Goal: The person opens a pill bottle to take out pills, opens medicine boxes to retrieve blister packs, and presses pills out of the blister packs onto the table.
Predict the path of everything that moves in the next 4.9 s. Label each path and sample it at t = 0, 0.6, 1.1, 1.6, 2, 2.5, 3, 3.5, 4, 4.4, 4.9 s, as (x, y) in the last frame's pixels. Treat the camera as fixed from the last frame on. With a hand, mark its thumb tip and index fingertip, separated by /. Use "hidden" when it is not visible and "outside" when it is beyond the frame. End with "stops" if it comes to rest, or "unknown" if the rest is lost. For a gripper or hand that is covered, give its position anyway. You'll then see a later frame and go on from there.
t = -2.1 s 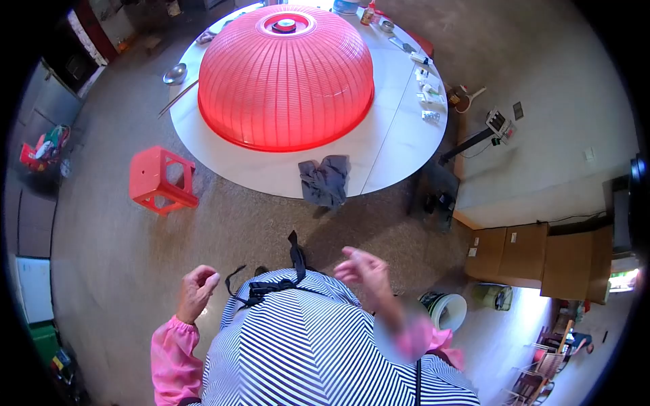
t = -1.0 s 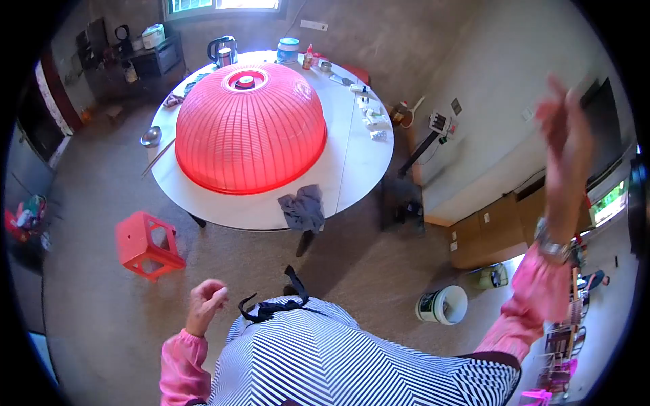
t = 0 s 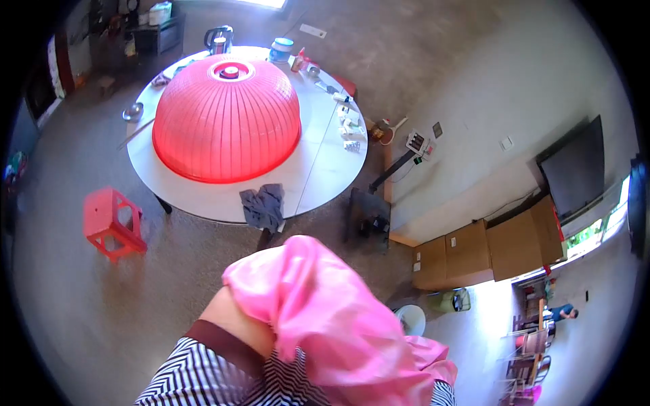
silver blister packs of pills: (351, 145) (351, 145) (351, 145) (351, 145) (351, 145) (349, 146) (335, 150) (338, 151) (344, 153) (348, 152) (350, 143)
white and green medicine box: (352, 131) (352, 131) (352, 131) (352, 131) (352, 131) (352, 131) (352, 131) (354, 132) (361, 146) (353, 156) (337, 163)
left hand: outside (492, 310)/(501, 320) (334, 177)/(328, 176) (331, 170)/(320, 164) (337, 164)/(327, 159) (357, 153)/(354, 143) (346, 156)/(344, 147) (329, 158)/(325, 156) (350, 155)/(337, 151) (353, 149)/(341, 151) (360, 150)/(352, 139)
right hand: (321, 300)/(312, 294) (384, 285)/(375, 285) (405, 219)/(401, 217) (386, 146)/(379, 151) (381, 138)/(375, 143) (372, 131)/(367, 136) (364, 130)/(362, 133) (365, 130)/(363, 134) (370, 141)/(370, 146) (363, 150)/(362, 157) (374, 133)/(370, 137)

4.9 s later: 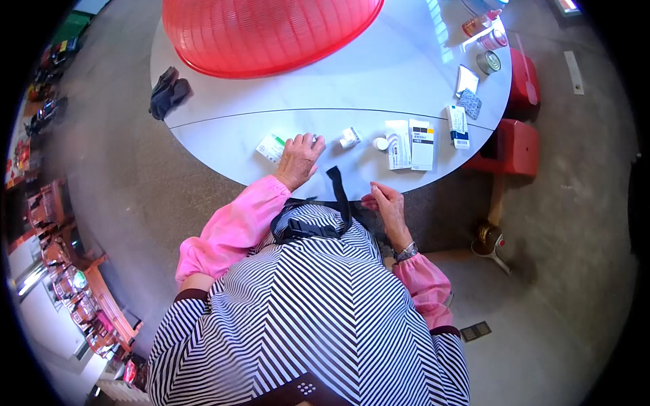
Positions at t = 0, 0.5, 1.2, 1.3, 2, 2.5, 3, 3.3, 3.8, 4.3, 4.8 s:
silver blister packs of pills: (311, 140) (299, 139) (283, 139) (281, 137) (270, 139) stops
white pill bottle with loose label: (348, 137) (350, 138) (345, 153) (339, 155) (341, 155) (346, 163) (349, 165) (341, 184) (340, 184) (321, 198) (298, 179)
small white bottle cap: hidden hidden (344, 150) (338, 152) (344, 157) (349, 161) (351, 168) (346, 188) (343, 185) (325, 201) hidden
left hand: (315, 165)/(322, 140) (312, 154)/(296, 125) (279, 157)/(289, 139) (275, 150)/(285, 137) (334, 163)/(343, 142) (342, 172)/(346, 156) (341, 176)/(350, 158) (337, 196)/(350, 184) (332, 192)/(341, 177) (317, 209)/(329, 193) (297, 194)/(308, 176)
right hand: (374, 187)/(369, 183) (348, 153)/(339, 134) (339, 155)/(340, 148) (333, 157)/(337, 149) (338, 162)/(344, 148) (346, 166)/(350, 158) (351, 176)/(352, 163) (357, 196)/(351, 177) (351, 185)/(342, 187) (334, 208)/(331, 193) (339, 156)/(345, 152)

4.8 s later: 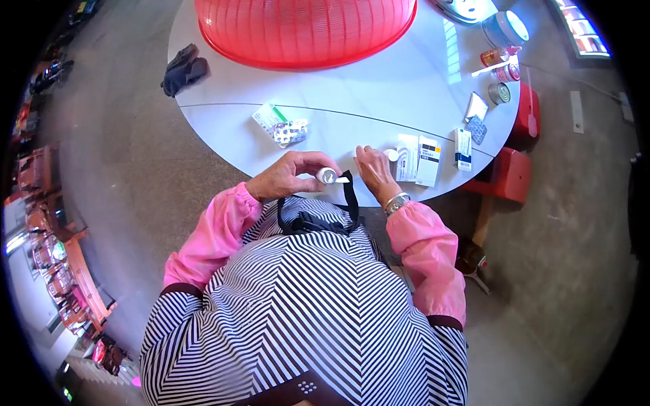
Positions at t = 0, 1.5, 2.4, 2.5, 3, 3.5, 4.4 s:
white pill bottle with loose label: (327, 176) (350, 176) (346, 165) (343, 166) (337, 167) (333, 168) (362, 165)
left hand: (326, 190)/(337, 174) (324, 118)/(371, 134) (329, 109)/(379, 132) (330, 110)/(379, 132) (331, 117)/(370, 137) (333, 121)/(360, 139) (337, 134)/(352, 147)
right hand: (355, 158)/(361, 155) (360, 185)/(359, 168) (354, 174)/(356, 155) (352, 173)/(351, 155) (349, 170)/(341, 157) (348, 166)/(336, 158) (377, 168)/(359, 165)

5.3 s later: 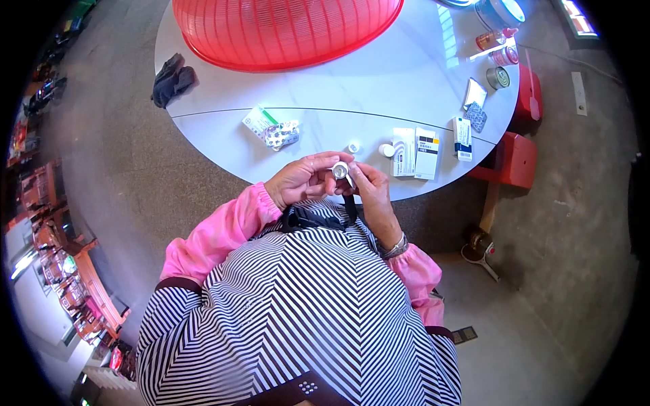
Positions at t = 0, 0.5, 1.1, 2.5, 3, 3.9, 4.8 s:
small white bottle cap: (353, 147) (353, 147) (353, 147) (354, 148) (335, 156) (336, 157) (350, 164)
left hand: (335, 154)/(351, 157) (316, 134)/(332, 150) (329, 152)/(339, 153) (333, 150)/(341, 151) (333, 150)/(339, 151) (331, 150)/(342, 152) (335, 149)/(338, 164)
right hand: (351, 166)/(340, 165) (350, 166)/(340, 167) (348, 165)/(338, 164) (351, 151)/(356, 148) (332, 163)/(335, 152) (335, 163)/(336, 151) (347, 170)/(349, 156)

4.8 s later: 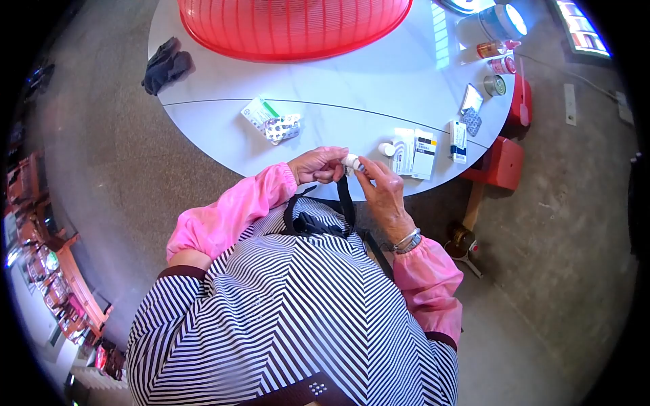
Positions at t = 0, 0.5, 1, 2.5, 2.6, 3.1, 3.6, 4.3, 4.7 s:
white pill bottle with loose label: (351, 161) (355, 163) (358, 163) (355, 130) stops
small white bottle cap: (357, 164) (359, 166) (361, 165) (356, 129) stops
left hand: (344, 149)/(346, 164) (350, 153)/(352, 163) (355, 151)/(357, 160) (312, 119)/(342, 133) (315, 119)/(345, 134) (354, 132)/(376, 159) (362, 148)/(375, 173) (355, 138)/(362, 158) (363, 144)/(368, 166)
right hand: (359, 173)/(361, 160) (359, 171)/(363, 165) (361, 173)/(369, 161) (357, 134)/(365, 121) (354, 145)/(359, 134) (348, 169)/(352, 165) (356, 176)/(357, 171) (363, 184)/(360, 180) (351, 170)/(346, 169)

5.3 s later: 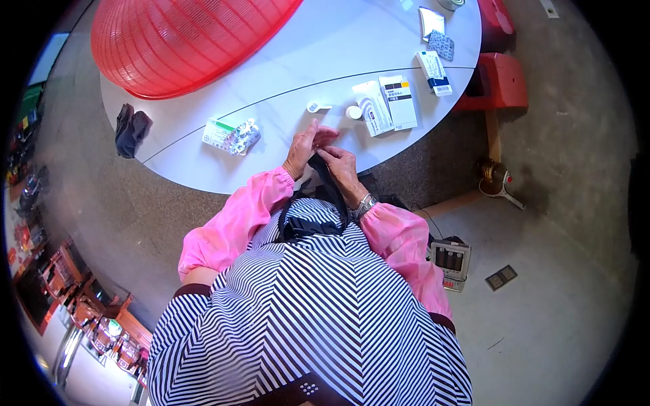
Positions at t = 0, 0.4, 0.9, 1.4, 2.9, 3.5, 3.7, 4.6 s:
white pill bottle with green label: (353, 113) (353, 113) (353, 113) (350, 110) (312, 176) (311, 172) (312, 166) (295, 168)
left hand: (312, 120)/(334, 132) (313, 120)/(333, 130) (302, 118)/(320, 127) (316, 130)/(319, 132) (304, 186)/(322, 186) (307, 184)/(322, 170) (309, 177)/(319, 165) (287, 182)/(302, 162)
right hand: (319, 151)/(316, 152) (319, 149)/(316, 150) (328, 156)/(324, 156) (346, 114)/(352, 107) (328, 196)/(315, 178) (315, 178)/(318, 163) (318, 173)/(321, 157) (341, 141)/(348, 137)

